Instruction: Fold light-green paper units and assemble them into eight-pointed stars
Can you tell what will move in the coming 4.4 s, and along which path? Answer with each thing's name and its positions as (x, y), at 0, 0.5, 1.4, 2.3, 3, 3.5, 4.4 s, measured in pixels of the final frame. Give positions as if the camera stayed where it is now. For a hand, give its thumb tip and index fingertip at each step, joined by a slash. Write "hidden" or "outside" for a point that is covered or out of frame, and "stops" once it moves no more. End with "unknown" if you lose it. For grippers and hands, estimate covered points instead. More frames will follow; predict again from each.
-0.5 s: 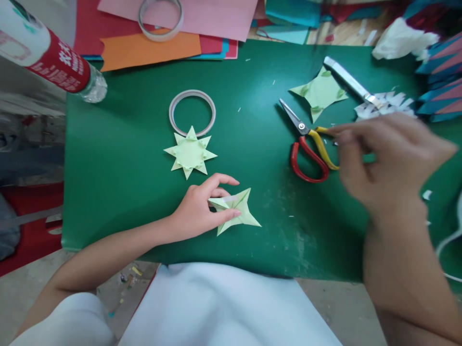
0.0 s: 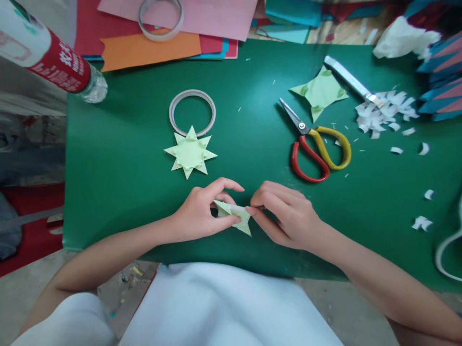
light-green four-pointed paper unit: (235, 214) (228, 205) stops
light-green four-pointed paper unit: (321, 91) (321, 91) (321, 91) (321, 91) (321, 91) (321, 91) (331, 78)
white tape backing scrap: hidden hidden (237, 205) (238, 204) (252, 189) hidden hidden
left hand: (239, 218)/(241, 193) (238, 207)/(234, 191) (233, 210)/(235, 192) (234, 208)/(235, 190) stops
right hand: (251, 205)/(257, 214) (245, 205)/(247, 207) (244, 209)/(245, 212) (244, 209)/(245, 209) (261, 193)/(264, 196) unknown

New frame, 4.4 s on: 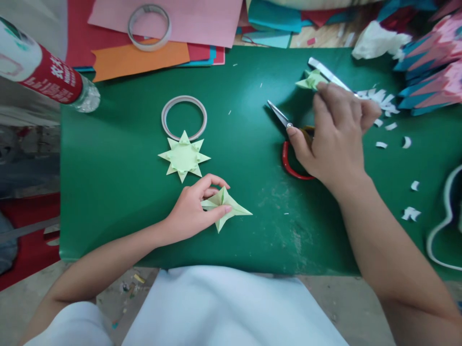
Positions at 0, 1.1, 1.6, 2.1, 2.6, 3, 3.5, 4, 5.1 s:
light-green four-pointed paper unit: (224, 206) (205, 189) (206, 188) (222, 206) (241, 185) (241, 182) (239, 192) (234, 196) (231, 195)
light-green four-pointed paper unit: (312, 81) (231, 192) stops
left hand: (231, 207)/(226, 192) (213, 189)/(200, 172) (214, 190)/(203, 172) (233, 211)/(223, 193) (216, 185)/(215, 179) (216, 181)/(213, 178) (214, 184)/(211, 187) (215, 196)/(213, 195) (211, 195)/(216, 194)
right hand: (284, 133)/(306, 93) (245, 221)/(233, 214) (241, 220)/(233, 215) (248, 212)/(248, 217) (268, 183)/(270, 196) (269, 181)/(269, 190) (273, 193)/(272, 196) (256, 196)/(257, 199) (254, 193)/(250, 196)

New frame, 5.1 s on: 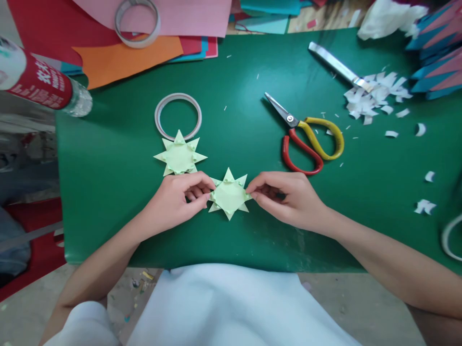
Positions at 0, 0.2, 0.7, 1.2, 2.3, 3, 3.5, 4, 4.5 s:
left hand: (209, 195)/(214, 194) (207, 194)/(213, 194) (205, 192)/(214, 187) (204, 192)/(216, 187) (214, 205)/(214, 205) (218, 205)/(229, 209) (222, 208)/(239, 210) (222, 205)/(233, 203) (217, 202)/(226, 199)
right hand: (253, 191)/(249, 195) (252, 191)/(248, 195) (252, 191)/(235, 190) (247, 194)/(226, 188) (236, 207)/(224, 187) (240, 203)/(246, 203) (241, 202)/(245, 206) (245, 190)/(241, 187) (242, 180)/(238, 178)

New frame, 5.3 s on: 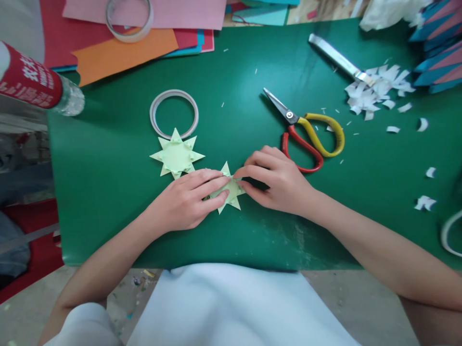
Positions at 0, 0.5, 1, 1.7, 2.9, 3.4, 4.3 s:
light-green four-pointed paper unit: (224, 188) (225, 189) (226, 186) (229, 189) (231, 188) (241, 194) (238, 185)
light-green four-pointed paper unit: (224, 188) (225, 189) (226, 186) (229, 189) (231, 188) (241, 194) (238, 185)
left hand: (213, 199)/(226, 194) (212, 201)/(227, 193) (213, 197)/(223, 190) (220, 199)/(216, 166) (224, 196)/(209, 168) (231, 209)/(224, 192) (217, 187)/(211, 194)
right hand: (239, 178)/(234, 178) (236, 180)/(233, 178) (237, 181)/(235, 169) (240, 183)/(247, 180) (241, 179)/(240, 177) (230, 197)/(239, 178) (234, 197)/(256, 157)

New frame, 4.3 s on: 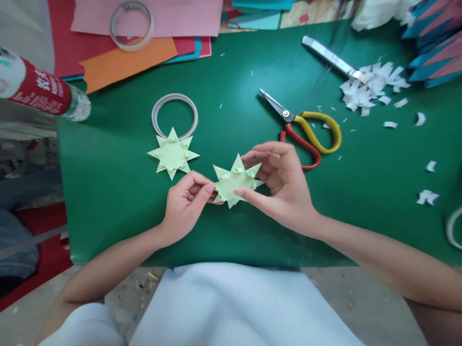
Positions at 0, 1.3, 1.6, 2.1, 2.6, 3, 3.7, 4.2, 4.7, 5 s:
light-green four-pointed paper unit: (237, 183) (237, 190) (239, 191) (235, 179) (231, 176) (239, 155) (235, 133) (235, 127) stops
light-green four-pointed paper unit: (237, 183) (237, 190) (239, 191) (235, 179) (231, 176) (239, 155) (235, 133) (235, 127) stops
light-green eight-pointed paper star: (173, 154) (173, 154) (173, 154) (173, 154) (173, 154) (173, 155) (192, 148) (184, 142) stops
pink paper sheet: (159, 16) (159, 16) (159, 16) (159, 16) (159, 16) (159, 16) (159, 16) outside outside hidden
left hand: (217, 185)/(212, 192) (221, 189)/(216, 188) (223, 194)/(217, 186) (221, 186)/(210, 183) (214, 185)/(208, 181) (185, 167)/(164, 137) (192, 165)/(183, 140) (184, 159)/(172, 133) (172, 153)/(165, 134) (173, 154)/(167, 138)
right hand: (233, 193)/(253, 155) (236, 184)/(246, 162) (239, 181)/(246, 162) (239, 179)/(251, 157) (236, 183)/(252, 156) (248, 157)/(261, 136) (234, 176)/(224, 155) (208, 38)/(197, 31) outside unknown

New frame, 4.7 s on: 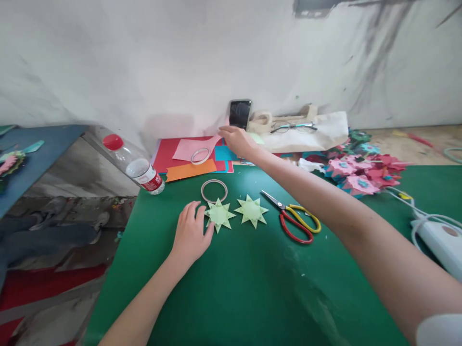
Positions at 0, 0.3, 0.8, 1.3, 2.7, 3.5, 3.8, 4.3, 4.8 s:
pink paper sheet: (198, 147) (207, 130) (268, 94) (247, 255) (255, 246) (254, 246) (250, 241) (248, 223) (238, 230)
left hand: (210, 221)/(207, 208) (211, 222)/(208, 211) (211, 222)/(208, 209) (204, 231)/(207, 223) (235, 283)/(245, 278) (217, 311)/(225, 275) (214, 304)/(221, 268) (214, 277)/(218, 246) (206, 288)/(208, 261)
right hand: (224, 134)/(215, 133) (225, 128)/(215, 129) (302, 105)/(285, 95) (314, 274)/(302, 265) (287, 283)/(269, 274) (290, 300)/(278, 268) (295, 293)/(282, 260) (283, 263)/(271, 236) (282, 282)/(266, 249)

